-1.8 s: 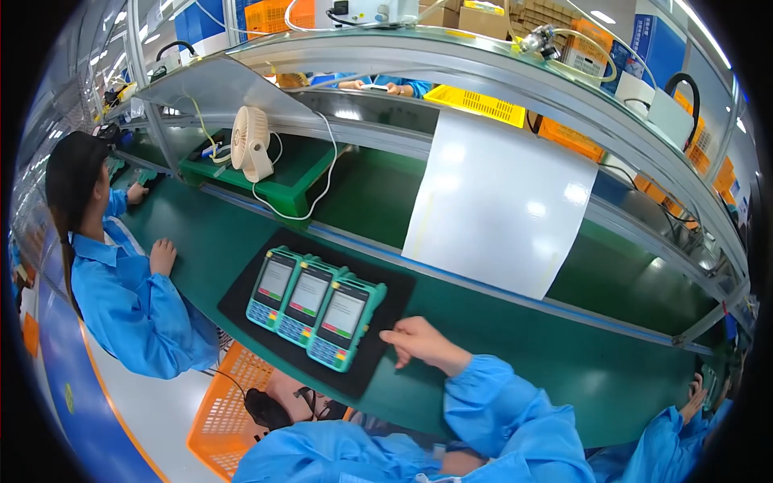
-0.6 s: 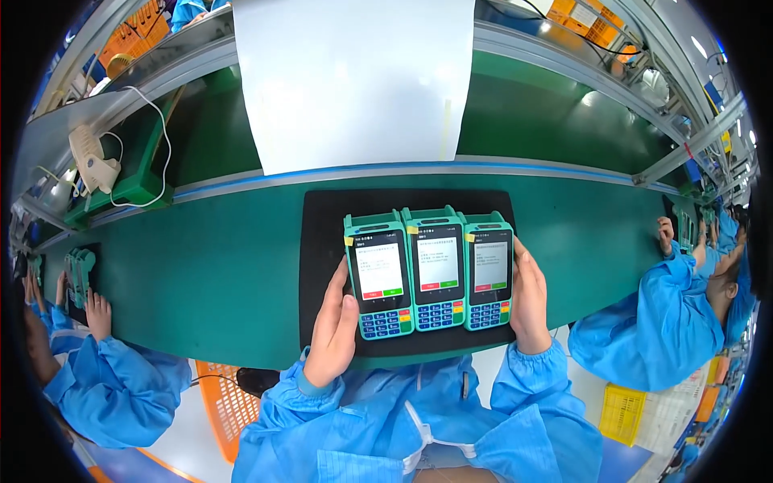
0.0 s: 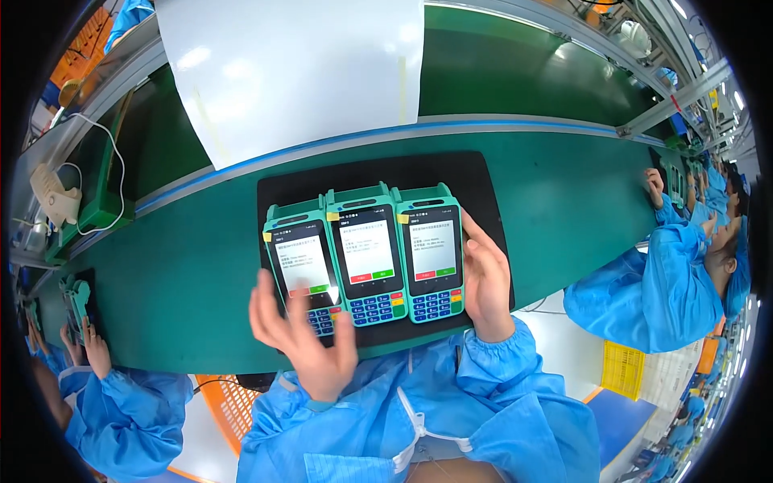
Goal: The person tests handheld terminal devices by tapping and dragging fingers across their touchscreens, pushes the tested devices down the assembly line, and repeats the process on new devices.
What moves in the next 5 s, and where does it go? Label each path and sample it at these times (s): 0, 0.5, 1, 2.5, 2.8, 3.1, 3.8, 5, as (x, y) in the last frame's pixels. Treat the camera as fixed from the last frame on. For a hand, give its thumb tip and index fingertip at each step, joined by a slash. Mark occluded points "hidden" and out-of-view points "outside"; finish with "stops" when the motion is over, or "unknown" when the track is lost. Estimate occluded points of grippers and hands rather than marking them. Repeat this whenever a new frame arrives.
left hand: (338, 312)/(301, 280) (381, 322)/(385, 305) (347, 335)/(346, 315) (385, 323)/(390, 304) (378, 326)/(381, 308) (341, 330)/(337, 312) (375, 267)/(374, 242) (386, 324)/(399, 302)
right hand: (472, 240)/(458, 208) (452, 281)/(457, 229) (452, 298)/(466, 235) (465, 303)/(454, 288) (463, 305)/(450, 292) (461, 302)/(447, 291) (455, 249)/(441, 233) (447, 311)/(429, 297)

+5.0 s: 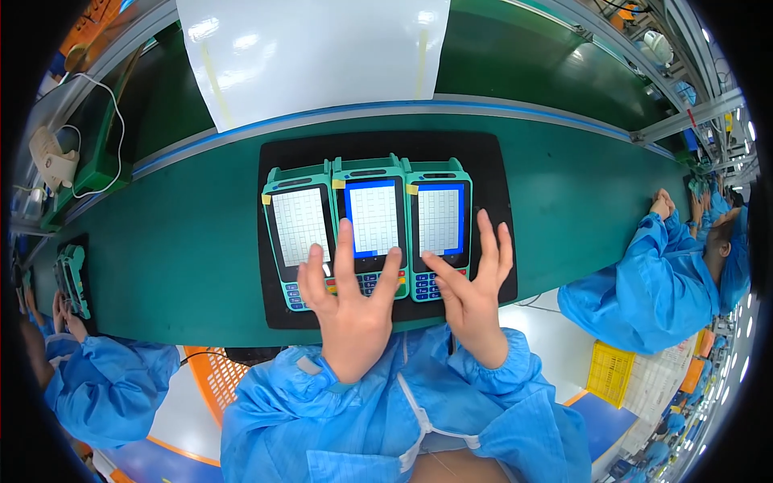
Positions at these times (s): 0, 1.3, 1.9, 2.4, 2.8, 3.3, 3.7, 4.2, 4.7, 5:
green handheld terminal: (302, 239) (302, 239) (302, 239) (302, 239) (302, 239) (302, 239) (302, 239) (315, 237) (401, 215) (398, 216)
green handheld terminal: (372, 229) (372, 229) (372, 229) (372, 229) (372, 229) (372, 229) (372, 229) (382, 227) (464, 207) (461, 205)
green handheld terminal: (440, 229) (440, 229) (440, 229) (440, 229) (440, 229) (440, 229) (440, 229) (448, 225) (514, 205) (514, 204)
black mat: (386, 228) (386, 228) (386, 228) (386, 228) (386, 228) (386, 228) (386, 228) (392, 226) (449, 209) (447, 209)
left hand: (377, 284)/(393, 261) (371, 236)/(381, 203) (365, 223)/(366, 196) (361, 261)/(362, 237) (353, 254)/(357, 226) (373, 253)/(382, 227) (330, 262)/(336, 234) (273, 261)/(268, 247) (357, 256)/(345, 229) (357, 258)/(343, 232)
right hand: (442, 278)/(425, 260) (452, 224)/(434, 206) (458, 213)/(442, 195) (469, 248)/(452, 234) (465, 246)/(450, 231) (458, 245)/(443, 227) (481, 247)/(468, 227) (491, 244)/(481, 227) (392, 197)/(373, 179) (436, 200)/(421, 181)

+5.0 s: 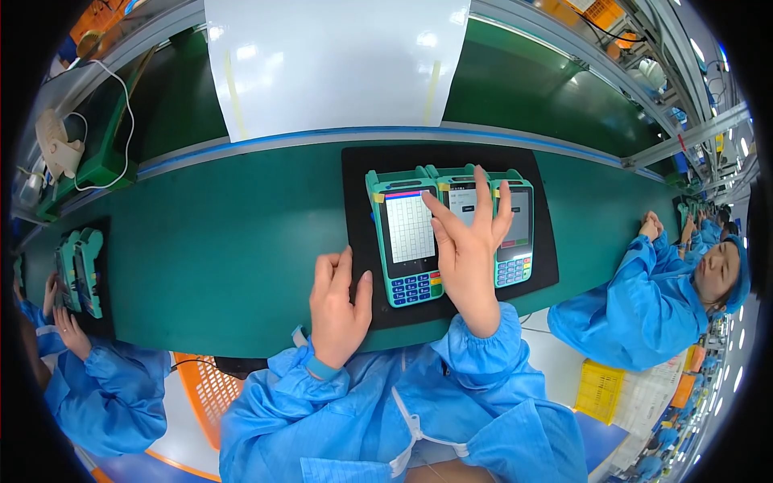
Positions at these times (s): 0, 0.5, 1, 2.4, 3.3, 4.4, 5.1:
green handheld terminal: (66, 273) (66, 273) (66, 273) (132, 267) (147, 265) (340, 259) (336, 265)
green handheld terminal: (76, 273) (76, 273) (76, 273) (168, 266) (188, 266) (404, 252) (401, 254)
green handheld terminal: (91, 273) (91, 273) (91, 273) (215, 267) (241, 270) (463, 248) (458, 248)
black mat: (87, 278) (87, 278) (87, 278) (190, 274) (210, 274) (386, 263) (408, 261)
left hand: (361, 275)/(349, 248) (358, 278)/(344, 249) (367, 278)/(350, 249) (103, 259)/(104, 255) (123, 249)/(121, 242) (314, 304)/(305, 267) (412, 306)/(419, 281)
right hand: (440, 223)/(427, 204) (442, 281)/(426, 263) (409, 243)/(388, 224) (424, 226)/(410, 212) (399, 261)/(384, 238) (491, 245)/(483, 212) (476, 265)/(480, 213)

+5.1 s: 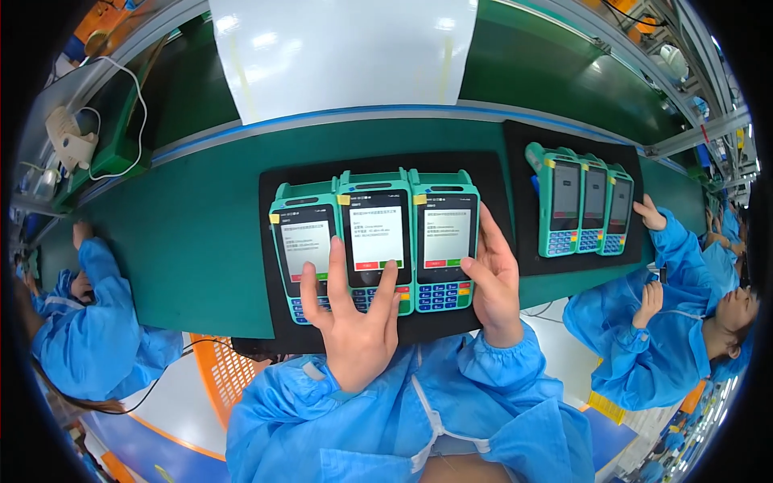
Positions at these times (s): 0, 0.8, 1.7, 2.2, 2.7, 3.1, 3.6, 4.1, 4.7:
green handheld terminal: (308, 251) (302, 244) (284, 243) stops
green handheld terminal: (377, 243) (371, 240) (354, 243) stops
green handheld terminal: (444, 240) (438, 237) (424, 241) stops
black mat: (384, 251) (372, 250) (364, 251) stops
left hand: (386, 299)/(392, 274) (344, 313)/(260, 266) (370, 294)/(377, 277) (354, 297)/(358, 277) (323, 279)/(318, 256) (370, 229)/(374, 201) (323, 256)/(324, 227) (324, 304)/(330, 279) (364, 288)/(369, 262)
right hand: (462, 261)/(475, 201) (428, 308)/(481, 225) (462, 281)/(455, 261) (444, 284)/(431, 262) (436, 258)/(421, 229) (432, 225)/(413, 198) (462, 252)/(445, 224) (456, 291)/(442, 266) (414, 282)/(395, 256)

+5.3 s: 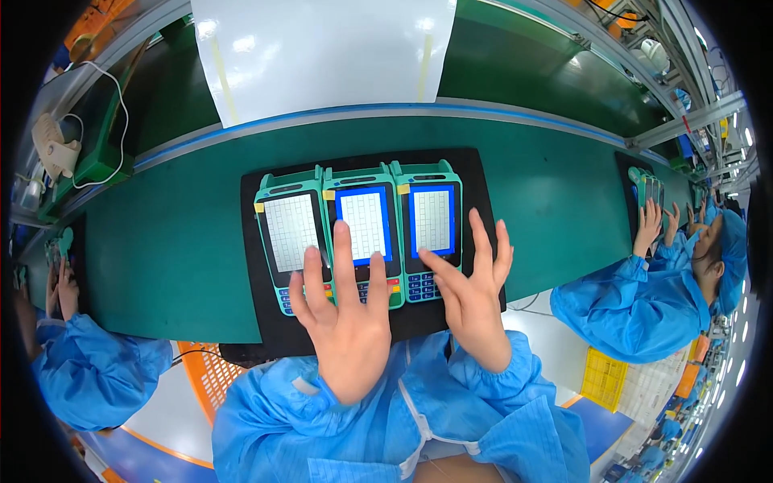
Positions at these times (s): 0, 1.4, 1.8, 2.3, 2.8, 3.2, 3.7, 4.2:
green handheld terminal: (294, 240) (294, 240) (294, 240) (294, 240) (294, 240) (357, 233) (456, 216) (456, 216)
green handheld terminal: (364, 235) (364, 235) (364, 235) (364, 235) (364, 235) (426, 230) (513, 214) (513, 214)
green handheld terminal: (430, 231) (430, 231) (430, 231) (430, 231) (430, 231) (488, 223) (551, 213) (551, 213)
black mat: (370, 249) (370, 249) (370, 249) (370, 249) (370, 249) (423, 242) (490, 231) (490, 231)
left hand: (373, 290)/(371, 267) (350, 273)/(355, 246) (346, 268)/(351, 242) (367, 267)/(376, 242) (240, 273)/(227, 248) (313, 265)/(309, 239) (413, 262)/(400, 222) (416, 265)/(408, 226)
right hand: (441, 278)/(421, 258) (459, 255)/(442, 236) (451, 256)/(434, 233) (428, 258)/(414, 234) (481, 249)/(468, 230) (490, 245)/(475, 226) (452, 198)/(434, 177) (488, 248)/(474, 227)

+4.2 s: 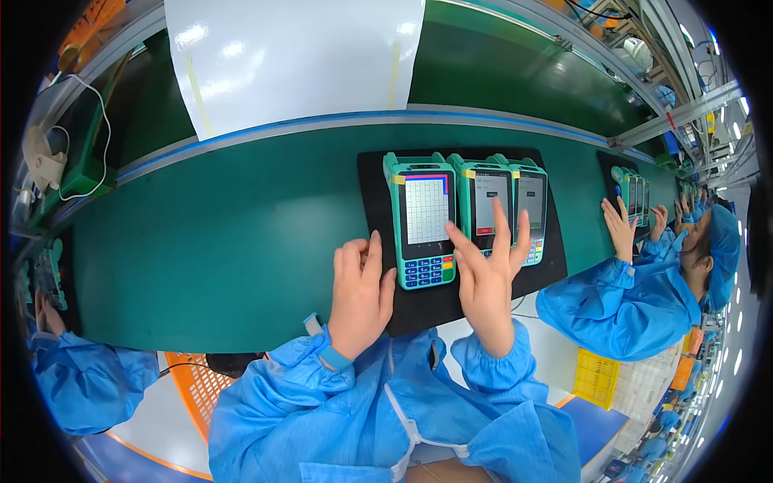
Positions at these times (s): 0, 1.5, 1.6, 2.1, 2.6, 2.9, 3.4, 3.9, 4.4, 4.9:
green handheld terminal: (424, 221) (424, 221) (424, 221) (424, 221) (424, 221) (424, 221) (424, 221) (429, 225) (508, 193) (536, 186)
green handheld terminal: (486, 216) (486, 216) (486, 216) (486, 216) (486, 216) (486, 216) (486, 216) (488, 229) (542, 191) (562, 182)
green handheld terminal: (528, 214) (528, 214) (528, 214) (528, 214) (528, 214) (528, 214) (528, 214) (528, 223) (565, 185) hidden
black mat: (461, 234) (461, 234) (461, 234) (461, 234) (461, 234) (461, 234) (461, 234) (460, 240) (516, 206) (537, 196)
right hand: (463, 254)/(446, 233) (440, 207)/(426, 189) (442, 230)/(427, 213) (448, 209)/(436, 190) (457, 240)/(443, 219) (401, 251)/(388, 224) (461, 236)/(451, 210) (386, 266)/(362, 237) (482, 221)/(462, 189) (496, 220)/(485, 189)

